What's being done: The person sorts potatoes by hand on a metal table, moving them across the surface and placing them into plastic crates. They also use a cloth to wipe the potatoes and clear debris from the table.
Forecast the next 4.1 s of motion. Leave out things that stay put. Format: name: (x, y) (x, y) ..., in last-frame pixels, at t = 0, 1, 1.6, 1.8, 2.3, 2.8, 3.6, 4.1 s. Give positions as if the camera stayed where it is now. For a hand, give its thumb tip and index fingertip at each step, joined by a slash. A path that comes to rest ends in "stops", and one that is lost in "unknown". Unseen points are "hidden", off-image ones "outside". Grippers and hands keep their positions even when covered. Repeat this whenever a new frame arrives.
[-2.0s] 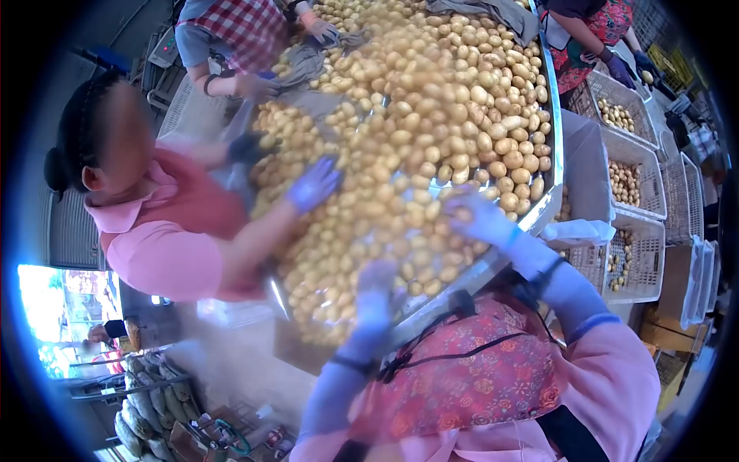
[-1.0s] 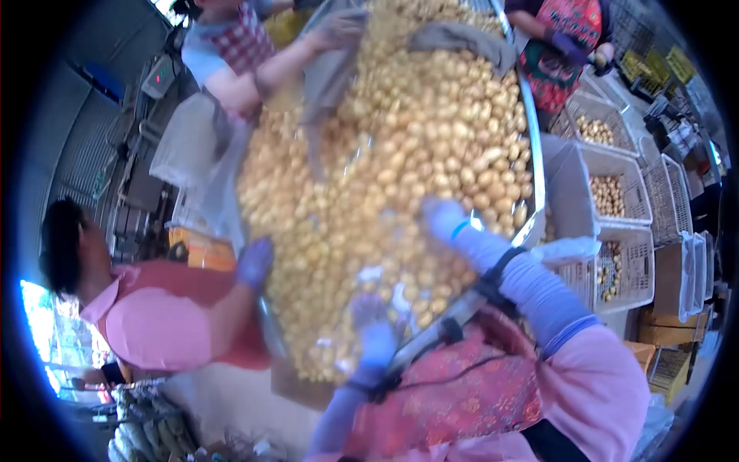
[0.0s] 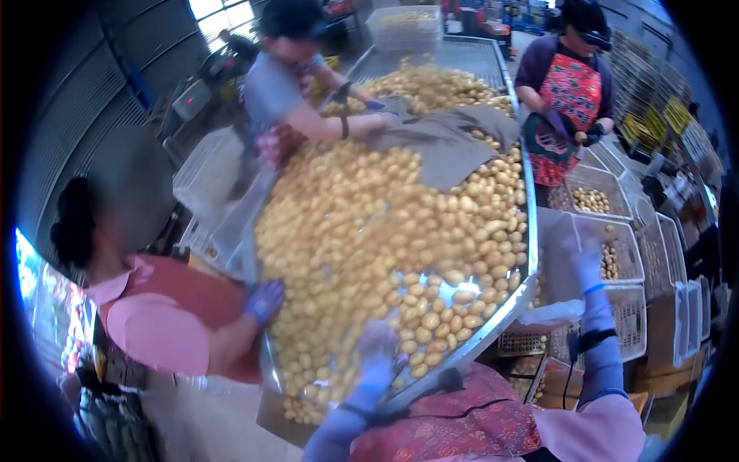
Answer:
left hand: (402, 358)/(389, 334) (343, 370)/(327, 353) (384, 367)/(367, 345) (354, 385)/(335, 365) (385, 331)/(379, 318) (457, 332)/(456, 309) (355, 378)/(346, 355) (368, 354)/(351, 333)
right hand: (573, 249)/(578, 233) (385, 395)/(369, 389) (402, 327)/(382, 314) (424, 331)/(411, 313) (409, 343)/(404, 326) (470, 320)/(461, 313) (421, 361)/(407, 342) (404, 300)/(399, 290)

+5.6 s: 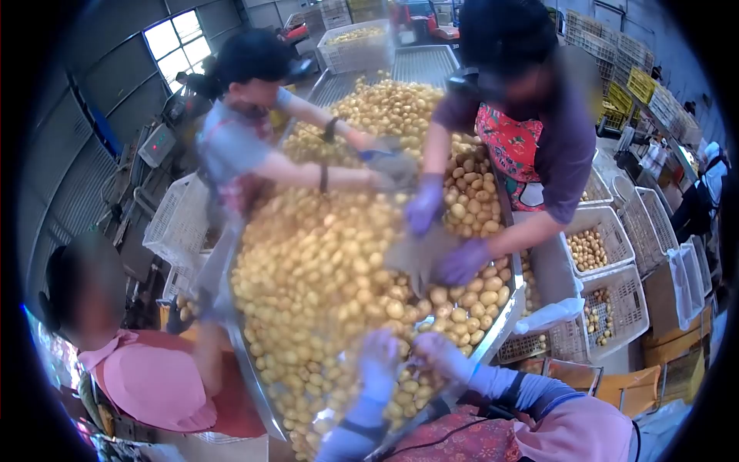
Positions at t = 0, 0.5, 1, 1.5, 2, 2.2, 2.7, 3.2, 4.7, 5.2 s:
yellow potato: (418, 359) (593, 229) hidden hidden hidden hidden hidden hidden hidden hidden
handful of brownish potatoes: hidden hidden hidden hidden hidden hidden hidden hidden (451, 360) (570, 261)
left hand: (403, 344)/(398, 334) (461, 381)/(453, 353) (377, 387)/(354, 372) (385, 396)/(357, 380) (369, 399)/(350, 387) (374, 425)/(361, 407) (379, 418)/(358, 400) (388, 411)/(368, 396) (383, 354)/(378, 345) (437, 346)/(436, 324)
right hand: (422, 347)/(414, 343) (602, 243)/(584, 234) (428, 396)/(408, 378) (416, 381)/(407, 361) (390, 421)/(384, 414) (405, 412)/(386, 406) (389, 386)/(378, 377) (375, 357)/(371, 347) (456, 349)/(439, 348) (567, 266)/(553, 259)

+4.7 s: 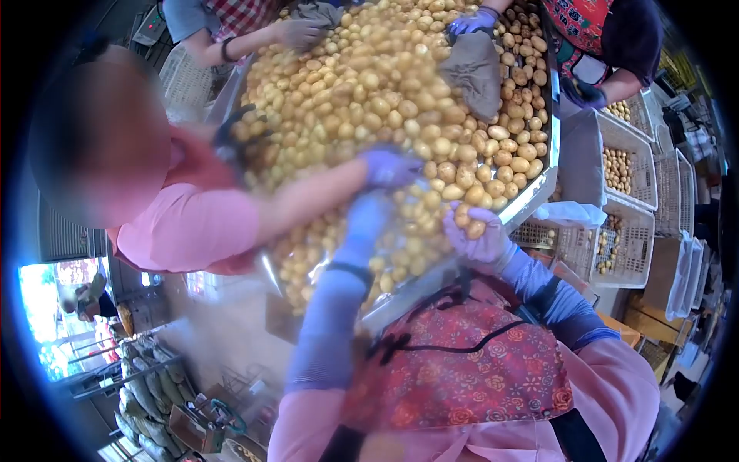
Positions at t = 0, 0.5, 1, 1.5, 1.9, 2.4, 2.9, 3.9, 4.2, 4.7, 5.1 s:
handful of brownish potatoes: (469, 223) (618, 164) hidden hidden hidden hidden hidden hidden hidden hidden hidden
yellow potato: hidden hidden hidden (517, 210) (650, 150) hidden hidden hidden hidden hidden hidden
yellow potato: hidden hidden hidden hidden hidden hidden hidden hidden (480, 159) (630, 147) hidden
left hand: (392, 200)/(388, 189) (454, 202)/(459, 176) (444, 190)/(439, 167) (509, 220)/(502, 190) (405, 191)/(399, 176) (476, 218)/(464, 184) (411, 194)/(410, 171) (406, 177)/(390, 159) (456, 205)/(440, 180) (358, 239)/(344, 224) (379, 224)/(380, 208)
right hand: (476, 210)/(457, 204) (613, 167)/(601, 152) (462, 170)/(456, 166) (523, 189)/(503, 183) (607, 169)/(597, 162) (494, 207)/(474, 198) (496, 180)/(490, 160) (547, 171)/(541, 155) (482, 166)/(475, 156) (615, 170)/(605, 159) (447, 239)/(436, 226)

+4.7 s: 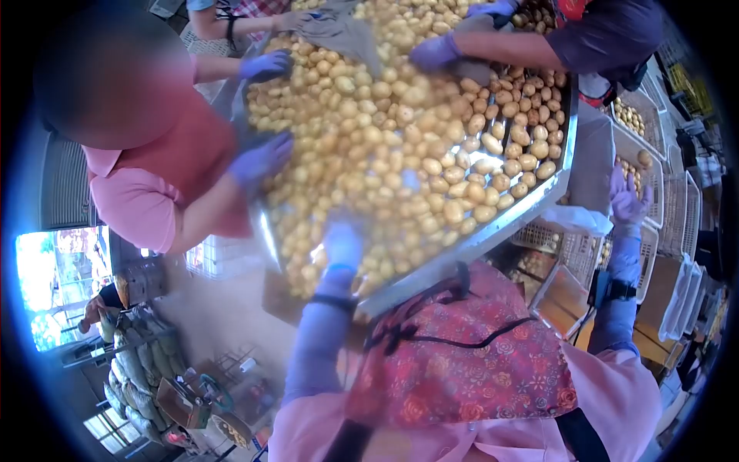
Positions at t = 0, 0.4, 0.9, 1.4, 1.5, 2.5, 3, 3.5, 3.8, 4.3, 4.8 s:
yellow potato: hidden hidden hidden (471, 192) (471, 185) (655, 180) hidden hidden hidden hidden hidden
left hand: (366, 221)/(352, 204) (388, 208)/(391, 191) (429, 252)/(424, 215) (401, 250)/(395, 222) (404, 214)/(402, 197) (469, 251)/(473, 215) (409, 247)/(396, 217) (388, 227)/(387, 213) (391, 213)/(393, 202) (474, 246)/(472, 214) (416, 254)/(418, 236)
right hand: (628, 180)/(619, 168) (456, 228)/(446, 214) (637, 184)/(622, 165) (475, 193)/(471, 184) (470, 188)/(469, 180) (640, 175)/(629, 161) (491, 180)/(490, 170) (555, 209)/(557, 189) (485, 183)/(485, 181) (516, 211)/(501, 215) (470, 258)/(463, 244)

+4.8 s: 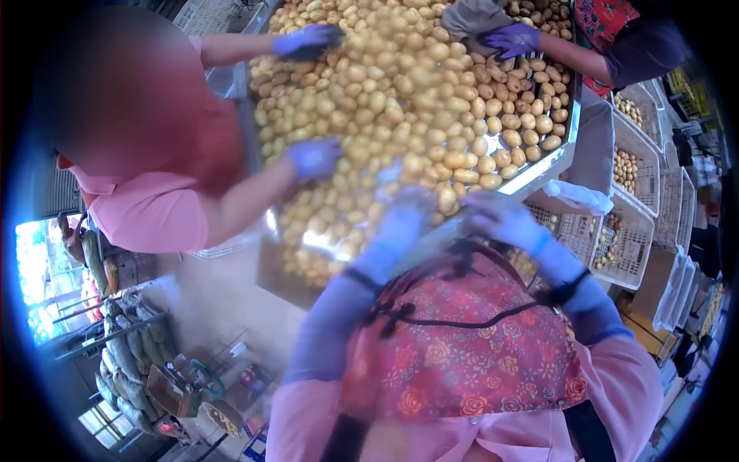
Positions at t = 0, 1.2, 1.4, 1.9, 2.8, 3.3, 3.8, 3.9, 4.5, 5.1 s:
left hand: (423, 219)/(425, 200) (438, 234)/(436, 202) (360, 233)/(348, 205) (361, 239)/(351, 212) (385, 200)/(380, 192) (427, 211)/(421, 187) (378, 187)/(356, 161) (391, 204)/(379, 177) (386, 230)/(376, 213) (465, 201)/(467, 178)
right hand: (481, 221)/(474, 206) (557, 228)/(544, 218) (568, 242)/(566, 228) (415, 230)/(399, 203) (430, 194)/(422, 183) (450, 184)/(438, 177) (485, 197)/(478, 165) (456, 197)/(444, 165) (378, 159)/(378, 153) (493, 183)/(480, 175)

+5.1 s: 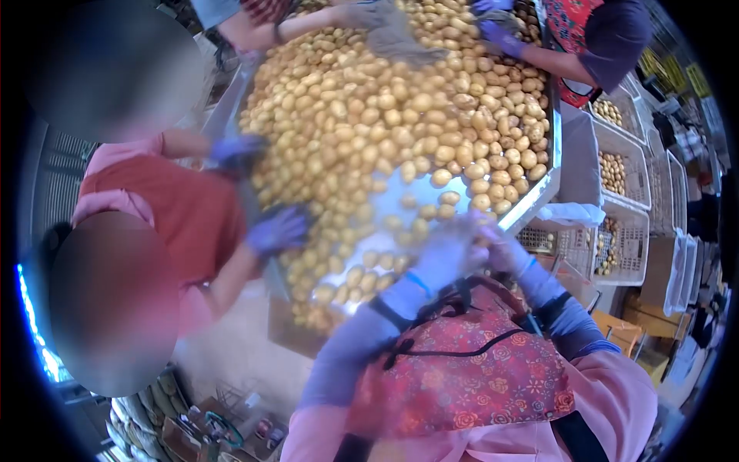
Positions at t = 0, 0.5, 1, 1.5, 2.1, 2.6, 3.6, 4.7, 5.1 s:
left hand: (463, 246)/(462, 224) (379, 245)/(362, 221) (367, 261)/(347, 247) (390, 263)/(369, 241) (395, 272)/(385, 247) (388, 272)/(367, 246) (434, 185)/(435, 169) (414, 247)/(406, 219) (403, 282)/(385, 248)
right hand: (487, 227)/(474, 219) (483, 229)/(474, 199) (393, 216)/(389, 204) (415, 185)/(408, 179) (461, 252)/(445, 234) (452, 239)/(442, 229) (446, 186)/(444, 183) (587, 264)/(586, 259) (461, 253)/(444, 237)

